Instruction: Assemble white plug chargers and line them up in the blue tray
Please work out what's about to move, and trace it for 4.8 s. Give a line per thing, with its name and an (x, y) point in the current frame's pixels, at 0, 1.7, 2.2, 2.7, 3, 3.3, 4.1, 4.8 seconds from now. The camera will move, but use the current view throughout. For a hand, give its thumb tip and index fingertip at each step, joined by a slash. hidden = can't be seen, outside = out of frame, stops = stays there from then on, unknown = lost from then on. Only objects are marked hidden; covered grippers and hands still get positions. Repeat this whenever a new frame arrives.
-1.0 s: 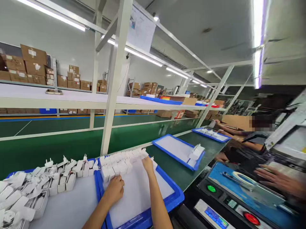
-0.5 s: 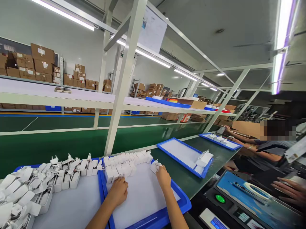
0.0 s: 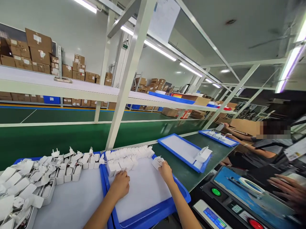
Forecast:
white plug charger: hidden (137, 186) (156, 165) (155, 159) (154, 156) (154, 158) (140, 162) (138, 166)
left hand: (132, 184)/(131, 182) (136, 175)/(139, 181) (139, 191)/(137, 189) (133, 191)/(137, 190) (135, 193)/(138, 192) (135, 194)/(138, 192) (133, 180)/(132, 176) (132, 176)/(131, 172)

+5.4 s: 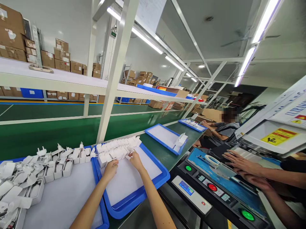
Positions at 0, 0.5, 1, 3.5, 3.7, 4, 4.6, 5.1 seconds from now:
white plug charger: (128, 156) (115, 155) (113, 158) hidden hidden hidden hidden hidden
right hand: (125, 152)/(126, 151) (121, 161)/(113, 154) (112, 161)/(110, 159) unknown

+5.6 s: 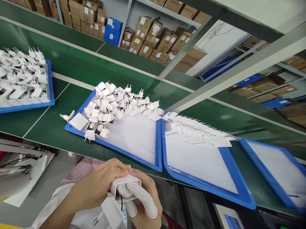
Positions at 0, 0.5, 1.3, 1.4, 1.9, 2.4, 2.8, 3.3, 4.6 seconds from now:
white plug charger: (122, 188) (122, 177) (120, 171) (120, 171) (118, 167) (127, 168) (124, 172) (117, 179) (121, 172)
left hand: (124, 190)/(132, 179) (118, 175)/(128, 166) (117, 170)/(125, 158) (118, 171)/(125, 158) (116, 163)/(125, 155) (122, 167)/(127, 158) (130, 177)/(127, 167) (125, 193)/(120, 181) (115, 178)/(124, 163)
right hand: (125, 190)/(131, 173) (125, 179)/(131, 165) (125, 171)/(125, 164) (125, 170)/(126, 164) (126, 165)/(123, 160) unknown

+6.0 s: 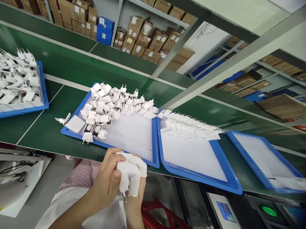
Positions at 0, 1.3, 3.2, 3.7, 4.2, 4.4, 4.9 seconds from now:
white plug charger: (126, 172) (147, 164) (208, 136) (205, 134) hidden hidden hidden
white plug charger: hidden hidden hidden (116, 114) (116, 114) (115, 114) (135, 129)
left hand: (117, 167)/(128, 159) (140, 146)/(146, 155) unknown
right hand: (136, 172)/(129, 157) (148, 173)/(153, 163) (210, 131)/(209, 132) (210, 131)/(203, 131) unknown

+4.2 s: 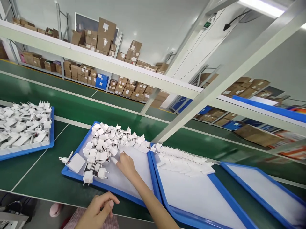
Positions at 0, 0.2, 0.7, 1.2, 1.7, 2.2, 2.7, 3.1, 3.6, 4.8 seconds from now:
white plug charger: (114, 151) (113, 151) (132, 166) (110, 217) (117, 218) (122, 224) (122, 217) (119, 215) (120, 205) (127, 213)
left hand: (114, 197)/(119, 204) (110, 196)/(116, 203) (114, 198)/(117, 192) (112, 216)/(117, 197) (107, 222)/(120, 208) (113, 227)/(124, 206) (112, 219)/(123, 205) (111, 217)/(123, 200) (114, 210)/(121, 203) (128, 223)/(126, 204)

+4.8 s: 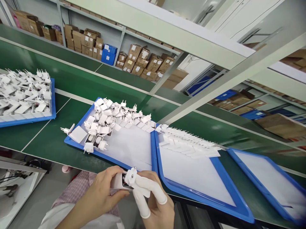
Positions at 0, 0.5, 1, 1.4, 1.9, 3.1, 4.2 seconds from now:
white plug charger: (123, 180) (125, 184) (123, 182) (122, 187) (120, 183) (108, 170) (110, 171)
left hand: (125, 186)/(124, 172) (124, 195)/(125, 183) (122, 193)/(120, 173) (127, 197)/(126, 179) (125, 193)/(123, 174) (108, 162)/(107, 167) (106, 162)/(107, 167)
right hand: (136, 184)/(134, 180) (136, 184)/(136, 182) (132, 186)/(134, 174) (132, 199)/(131, 177) (131, 196)/(129, 174) (111, 174)/(108, 168) (116, 168)/(113, 169)

